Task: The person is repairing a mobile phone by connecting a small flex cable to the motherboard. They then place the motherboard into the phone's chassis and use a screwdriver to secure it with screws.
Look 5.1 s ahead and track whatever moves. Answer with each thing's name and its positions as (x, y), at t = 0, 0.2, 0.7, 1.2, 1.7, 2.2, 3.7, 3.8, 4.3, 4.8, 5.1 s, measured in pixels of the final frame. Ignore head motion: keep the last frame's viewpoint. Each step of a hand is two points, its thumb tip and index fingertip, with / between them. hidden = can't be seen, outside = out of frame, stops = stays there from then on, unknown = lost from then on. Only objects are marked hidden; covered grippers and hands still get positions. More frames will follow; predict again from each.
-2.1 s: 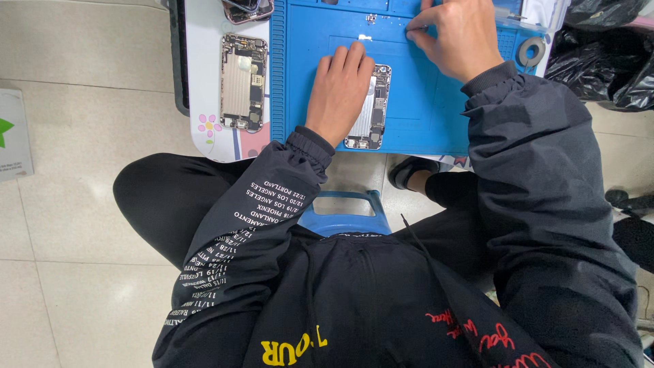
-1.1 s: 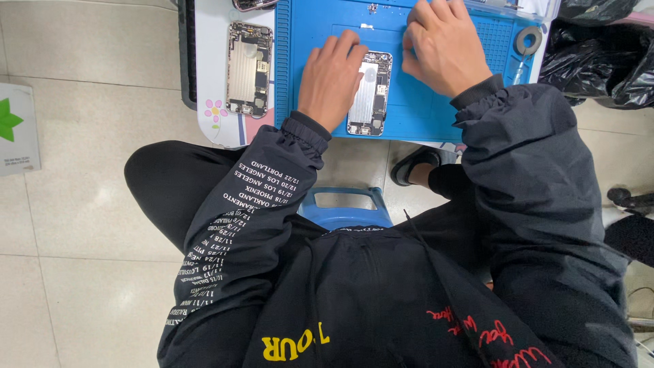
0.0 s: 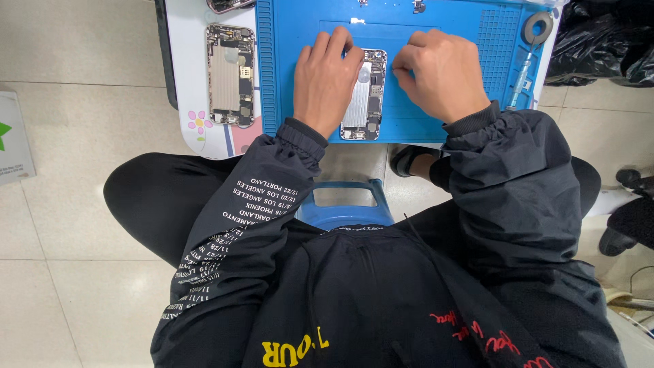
small dark flex cable: (393, 66) hidden hidden hidden (377, 52) (373, 51) (371, 53) (371, 53) (375, 53) (371, 53) (370, 53)
left hand: (354, 55)/(351, 66) (340, 55)/(351, 62) (353, 47)/(351, 56) (347, 51)/(350, 60) (338, 52)/(350, 57) (340, 50)/(349, 57) (342, 51)/(349, 57) (343, 51)/(349, 56) (345, 51)/(351, 49) stops
right hand: (396, 61)/(397, 63) (396, 62)/(400, 64) (398, 69)/(403, 69) (400, 67)/(404, 67) (381, 48)/(383, 51) (382, 46)/(383, 49) (393, 48)/(393, 67) (391, 47)/(392, 67) (386, 47)/(385, 47) (373, 49)/(375, 46) (377, 47)/(377, 52)

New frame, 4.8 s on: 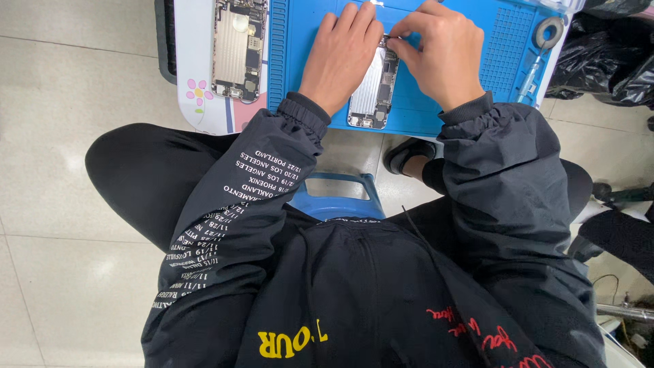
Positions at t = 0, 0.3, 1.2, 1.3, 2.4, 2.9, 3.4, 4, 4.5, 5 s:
light blue precision screwdriver: (530, 78) (530, 78) (527, 79) (527, 80) (432, 18) (431, 24) (428, 26) (425, 39) (428, 42) (434, 38)
left hand: (361, 32)/(367, 33) (361, 32)/(367, 32) (376, 56)/(375, 39) (375, 54)/(376, 39) (365, 34)/(371, 40) (364, 32)/(370, 34) (366, 32)/(370, 37) (373, 31)/(369, 35) (373, 29)/(369, 35) (368, 30)/(371, 37)
right hand: (391, 33)/(392, 31) (395, 32)/(395, 38) (522, 78)/(549, 68) (524, 82)/(546, 67) (430, 16)/(419, 15) (420, 17)/(416, 27) (416, 21)/(414, 28) (413, 34)/(411, 36) (414, 35)/(413, 36) (421, 31)/(419, 32)

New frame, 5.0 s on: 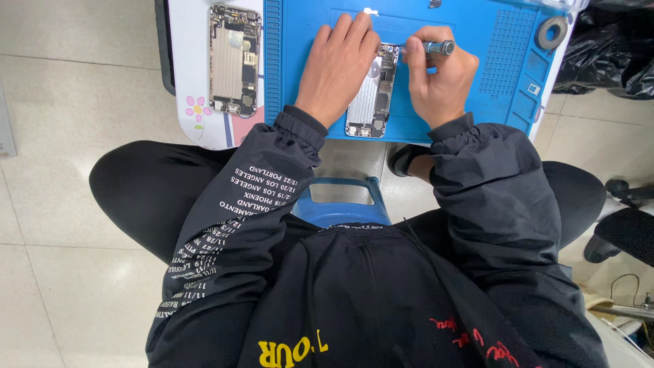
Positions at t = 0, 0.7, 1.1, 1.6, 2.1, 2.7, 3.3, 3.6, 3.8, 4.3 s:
light blue precision screwdriver: (426, 48) (418, 47) (416, 46) (416, 43) (419, 41) (423, 40) (425, 34) (422, 35) (417, 41) (415, 27)
left hand: (360, 40)/(364, 47) (365, 40)/(364, 48) (364, 41)/(365, 49) (371, 80)/(373, 54) (393, 98)/(381, 52) (398, 99)/(379, 50) stops
right hand: (413, 42)/(411, 42) (402, 41)/(404, 44) (403, 39)/(404, 43) (403, 38)/(404, 39) (402, 39)/(403, 38) (407, 36)/(407, 36) (411, 29)/(408, 39) (408, 30)/(406, 37) (403, 34)/(403, 37) (400, 25)/(399, 32)

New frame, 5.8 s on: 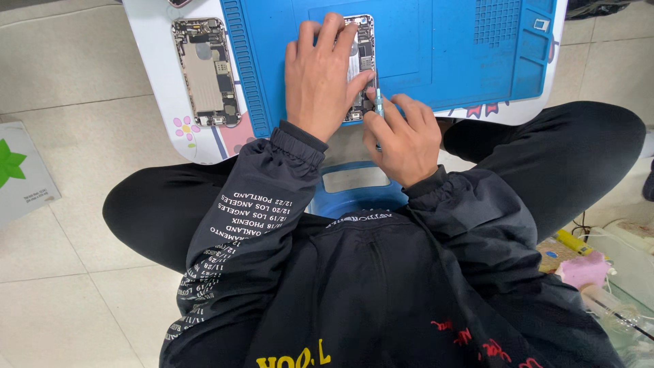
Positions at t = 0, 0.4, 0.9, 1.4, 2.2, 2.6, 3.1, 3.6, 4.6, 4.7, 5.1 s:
light blue precision screwdriver: (379, 104) (423, 87) outside outside (386, 2) (386, 6) outside outside outside outside outside
right hand: (377, 115)/(373, 120) (395, 97)/(405, 99) outside (369, 0)/outside (362, 6)/(366, 5) (362, 9)/(367, 8) outside/(370, 5) outside/(369, 9) outside outside outside

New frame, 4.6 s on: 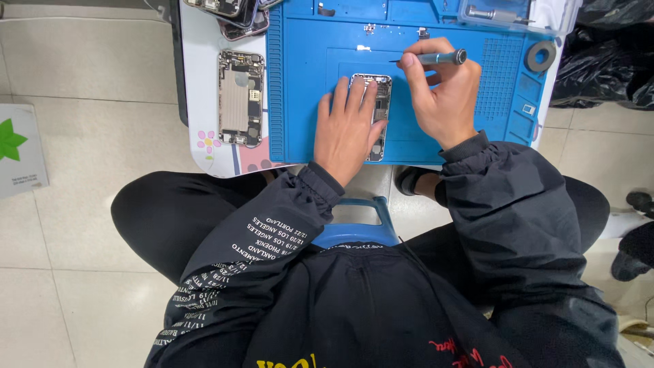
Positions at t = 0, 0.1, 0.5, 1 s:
light blue precision screwdriver: (429, 59) (439, 54) (475, 31) (448, 33)
right hand: (406, 57)/(406, 54) (415, 53)/(415, 48) (447, 29)/(446, 25) (425, 32)/(425, 28)

